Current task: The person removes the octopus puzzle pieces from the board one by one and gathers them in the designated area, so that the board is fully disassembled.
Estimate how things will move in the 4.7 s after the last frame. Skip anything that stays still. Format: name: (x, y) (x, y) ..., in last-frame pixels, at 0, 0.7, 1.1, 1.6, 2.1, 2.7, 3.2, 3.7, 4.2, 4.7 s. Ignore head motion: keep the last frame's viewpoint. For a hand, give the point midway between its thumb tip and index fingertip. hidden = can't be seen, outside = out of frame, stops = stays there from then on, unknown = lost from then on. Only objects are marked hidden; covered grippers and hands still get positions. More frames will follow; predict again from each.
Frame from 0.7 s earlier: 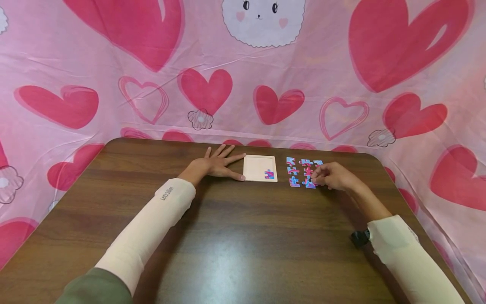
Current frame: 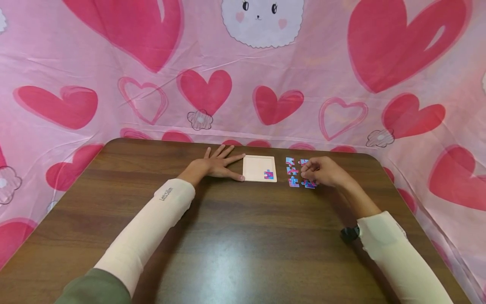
pink and blue corner puzzle piece: (269, 175) (269, 175) (269, 175) (268, 174) (269, 174) (269, 173) (270, 174) (275, 173) (289, 176) (299, 177)
right hand: (304, 175) (281, 173) (274, 175) (270, 175) (270, 175) (269, 171) (271, 169) (277, 168) (291, 172) (302, 172)

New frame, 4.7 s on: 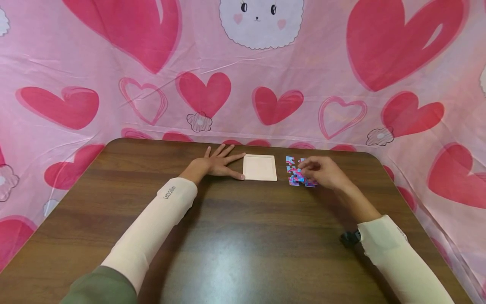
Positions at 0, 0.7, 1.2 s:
pink and blue corner puzzle piece: (298, 177) (322, 179) (325, 182)
right hand: (302, 172) (326, 174) (329, 179)

